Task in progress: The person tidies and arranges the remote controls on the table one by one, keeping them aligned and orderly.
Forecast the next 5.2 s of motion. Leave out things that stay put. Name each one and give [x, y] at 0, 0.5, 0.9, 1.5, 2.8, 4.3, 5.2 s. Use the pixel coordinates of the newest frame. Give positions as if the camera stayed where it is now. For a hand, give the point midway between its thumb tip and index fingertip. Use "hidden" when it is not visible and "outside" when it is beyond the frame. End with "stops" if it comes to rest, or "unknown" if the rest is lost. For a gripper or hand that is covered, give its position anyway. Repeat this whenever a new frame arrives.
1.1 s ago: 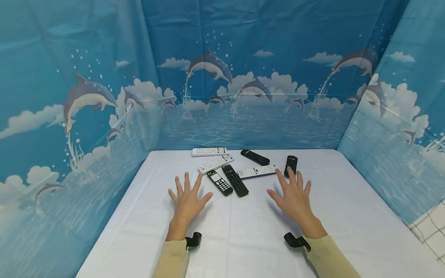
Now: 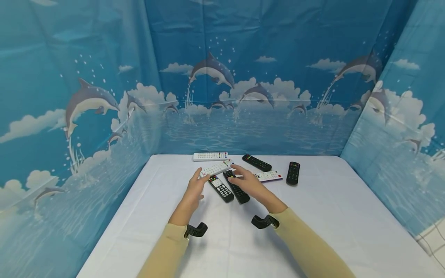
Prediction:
black remote with white buttons: [221, 188] [220, 189] [219, 188] [218, 190] [196, 187] [164, 203] [163, 202]
left hand: [211, 171] [208, 179] [212, 181] [218, 188] [199, 185] [167, 198] [166, 197]
right hand: [236, 171] [225, 180] [225, 181] [228, 187] [208, 185] [177, 202] [178, 202]

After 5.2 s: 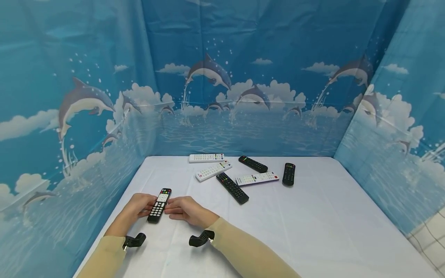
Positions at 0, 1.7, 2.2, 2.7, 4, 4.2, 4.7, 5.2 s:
white remote with red logo: [213, 171] [213, 171] [209, 173] [208, 173] [186, 187] [184, 192] [180, 201] [179, 204]
left hand: [162, 200] [206, 168] [207, 173] [206, 174] [184, 191] [182, 197] [179, 207] [179, 209]
right hand: [175, 204] [217, 178] [216, 178] [217, 177] [196, 193] [194, 198] [190, 206] [189, 209]

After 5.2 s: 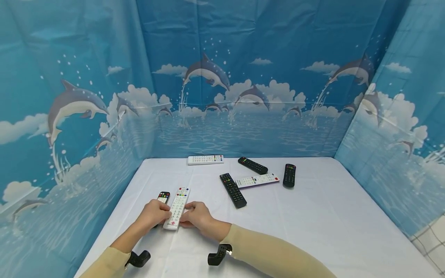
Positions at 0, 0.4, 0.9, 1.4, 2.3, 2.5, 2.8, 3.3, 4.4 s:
long black remote: [233, 190] [233, 190] [233, 190] [233, 190] [233, 190] [233, 190] [234, 190] [231, 192] [208, 202]
left hand: [177, 213] [178, 214] [178, 214] [183, 200] [221, 186] [226, 188] [230, 191] [234, 198] [208, 212]
right hand: [188, 213] [189, 215] [189, 215] [195, 206] [242, 178] [247, 183] [249, 187] [244, 196] [220, 206]

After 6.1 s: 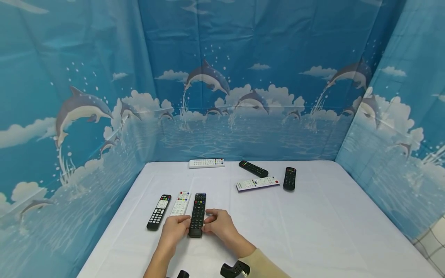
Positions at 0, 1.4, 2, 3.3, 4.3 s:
left hand: [196, 219] [193, 165] [195, 160] [200, 166] [203, 169]
right hand: [211, 220] [218, 173] [222, 165] [221, 167] [221, 170]

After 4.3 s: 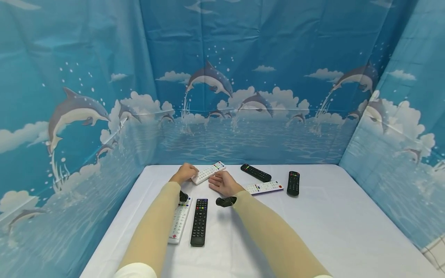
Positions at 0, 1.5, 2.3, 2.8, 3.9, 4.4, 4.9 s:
white remote with colored buttons: [208, 172] [209, 168] [216, 187] [218, 212] [219, 224] stops
left hand: [204, 173] [211, 171] [217, 191] [220, 216] [218, 224] [221, 215] [223, 211]
right hand: [223, 174] [222, 170] [229, 190] [232, 213] [233, 225] stops

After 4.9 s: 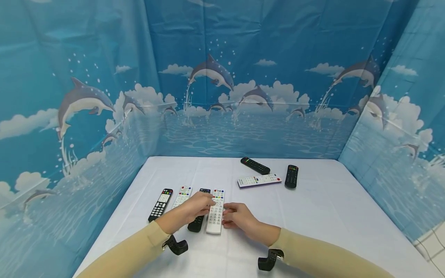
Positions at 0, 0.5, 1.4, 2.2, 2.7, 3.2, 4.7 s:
left hand: [221, 201] [221, 203] [224, 194] [256, 167] [256, 168] [258, 180] [262, 189]
right hand: [230, 212] [230, 211] [235, 208] [269, 183] [273, 185] [272, 188] [274, 193]

